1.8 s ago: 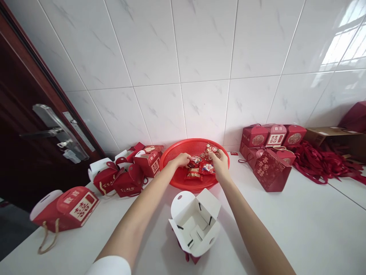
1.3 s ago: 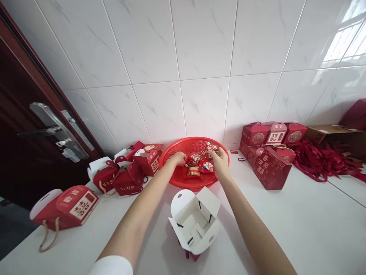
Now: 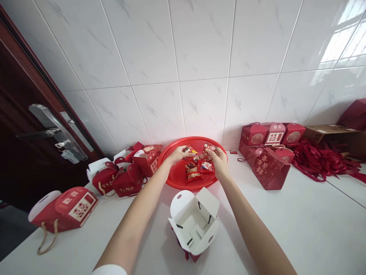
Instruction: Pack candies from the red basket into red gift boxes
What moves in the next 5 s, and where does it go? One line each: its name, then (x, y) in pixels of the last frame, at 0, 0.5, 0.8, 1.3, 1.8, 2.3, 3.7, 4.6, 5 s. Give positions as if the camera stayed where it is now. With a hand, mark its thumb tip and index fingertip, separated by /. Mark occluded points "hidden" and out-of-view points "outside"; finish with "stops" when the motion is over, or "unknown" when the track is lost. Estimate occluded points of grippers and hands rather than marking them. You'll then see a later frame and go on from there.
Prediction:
dark red candy packet with round patterns: (209, 150) (204, 154) (197, 157) (191, 182) (194, 214) (189, 227) (187, 238) hidden hidden
red and yellow candy packet: (190, 150) (195, 150) (188, 152) (176, 179) (171, 188) (174, 190) (187, 210) (194, 226) (193, 231)
left hand: (197, 154)/(193, 151) (196, 142)/(194, 146) (189, 148)/(189, 149) (181, 168)/(185, 166) (176, 178)/(176, 161) (180, 179)/(181, 164) unknown
right hand: (207, 149)/(208, 149) (205, 148)/(202, 149) (198, 155)/(193, 154) (193, 178)/(204, 184) (192, 208)/(193, 213) (192, 212)/(193, 216) (195, 196)/(195, 200) (203, 210)/(195, 213) (200, 225)/(201, 231)

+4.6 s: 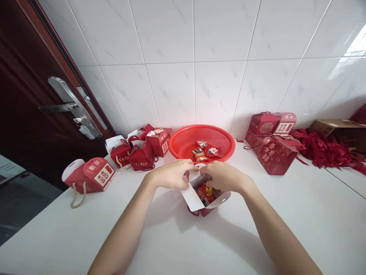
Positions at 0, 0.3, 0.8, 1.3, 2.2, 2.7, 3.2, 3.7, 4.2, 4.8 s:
red gift box with red cord handles: (205, 196) (203, 197) (206, 194) (203, 195) (203, 195) (204, 195) (205, 196) (207, 194) (212, 195) (213, 195)
left hand: (186, 187)/(198, 179) (186, 188)/(199, 176) (189, 191)/(197, 178) (193, 191)/(191, 181) (198, 191)/(193, 181) (204, 177)/(196, 179) (204, 183)/(198, 183) (206, 182)/(206, 172) (211, 190)/(213, 183) (210, 190)/(213, 181)
right hand: (213, 182)/(205, 185) (209, 195)/(209, 200) (221, 181)/(213, 170) (223, 190)/(218, 181) (219, 184)/(222, 190) (229, 187)/(226, 182) (218, 189)/(220, 189) (218, 185)/(219, 187) (229, 178)/(224, 177) (222, 183)/(222, 185)

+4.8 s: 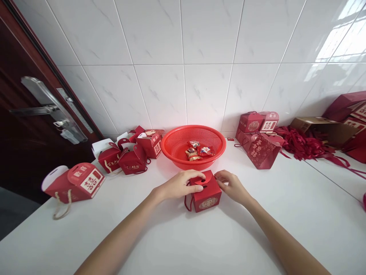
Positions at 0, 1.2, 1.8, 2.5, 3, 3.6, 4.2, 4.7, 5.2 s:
red gift box with red cord handles: (206, 192) (203, 188) (222, 182) (226, 183) (225, 183) (235, 168) (254, 124) (257, 123) hidden
left hand: (203, 188)/(206, 179) (194, 161)/(196, 155) (230, 157)/(229, 144) (219, 173)/(219, 168) (219, 177)/(219, 172) (208, 180)/(208, 175) (209, 190)/(195, 198) stops
right hand: (215, 180)/(215, 182) (206, 167)/(212, 170) (219, 161)/(220, 166) (224, 162)/(231, 163) (221, 170)/(229, 163) (241, 143)/(247, 146) (263, 102)/(264, 102) (267, 100)/(267, 101) unknown

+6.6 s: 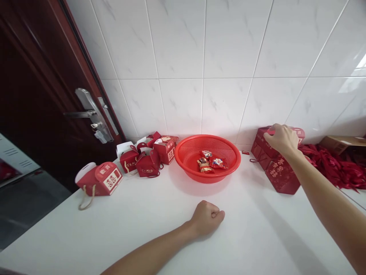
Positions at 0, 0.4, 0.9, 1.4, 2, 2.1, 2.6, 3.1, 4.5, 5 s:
red gift box with cream label and tan rope handles: (100, 179) (100, 179) (100, 179) (106, 184) (220, 207) (221, 206) (219, 203) (223, 202) (208, 205) (202, 208)

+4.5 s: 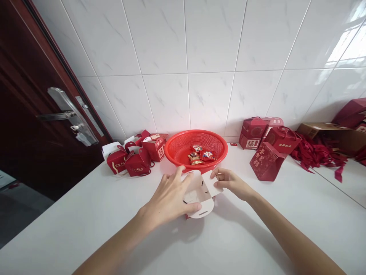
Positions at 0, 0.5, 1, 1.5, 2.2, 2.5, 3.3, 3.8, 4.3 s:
bunch of small wrapped candies: (200, 156) (200, 156) (200, 156) (200, 156) (200, 156) (202, 150) (201, 151) (198, 145) (201, 144)
left hand: (198, 204)/(193, 185) (194, 205)/(187, 175) (190, 187)/(184, 170) (185, 173)/(182, 167) unknown
right hand: (214, 185)/(213, 180) (205, 188)/(205, 180) (207, 205)/(203, 172) (212, 176)/(210, 172) (205, 144)/(205, 145) (205, 146)/(205, 147) (208, 144)/(208, 142) (202, 157)/(203, 149) (208, 155)/(211, 140)

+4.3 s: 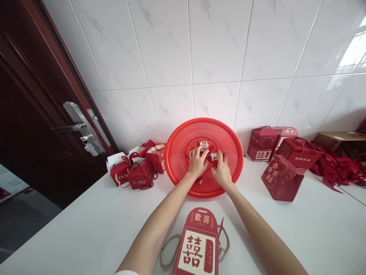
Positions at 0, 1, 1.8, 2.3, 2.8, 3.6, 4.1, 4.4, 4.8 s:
red gift box with cream label and tan rope handles: (198, 246) (198, 246) (219, 215) (210, 219) (209, 215) (207, 226) (206, 222) (204, 223) (204, 223)
bunch of small wrapped candies: (206, 155) (209, 172) (205, 175) stops
left hand: (205, 160)/(209, 151) (205, 182)/(207, 182) (208, 225)/(202, 227) (200, 226)/(199, 237) (215, 226)/(208, 238) (204, 253)/(204, 199) (212, 245)/(204, 202) (206, 211)/(207, 192) (199, 176)/(200, 176)
right hand: (214, 167)/(217, 151) (210, 167)/(210, 164) (209, 169)/(209, 171) (207, 189)/(205, 183) (224, 206)/(208, 194) (223, 217)/(211, 197) (219, 202)/(211, 190) (217, 173)/(216, 173) (215, 184)/(207, 173)

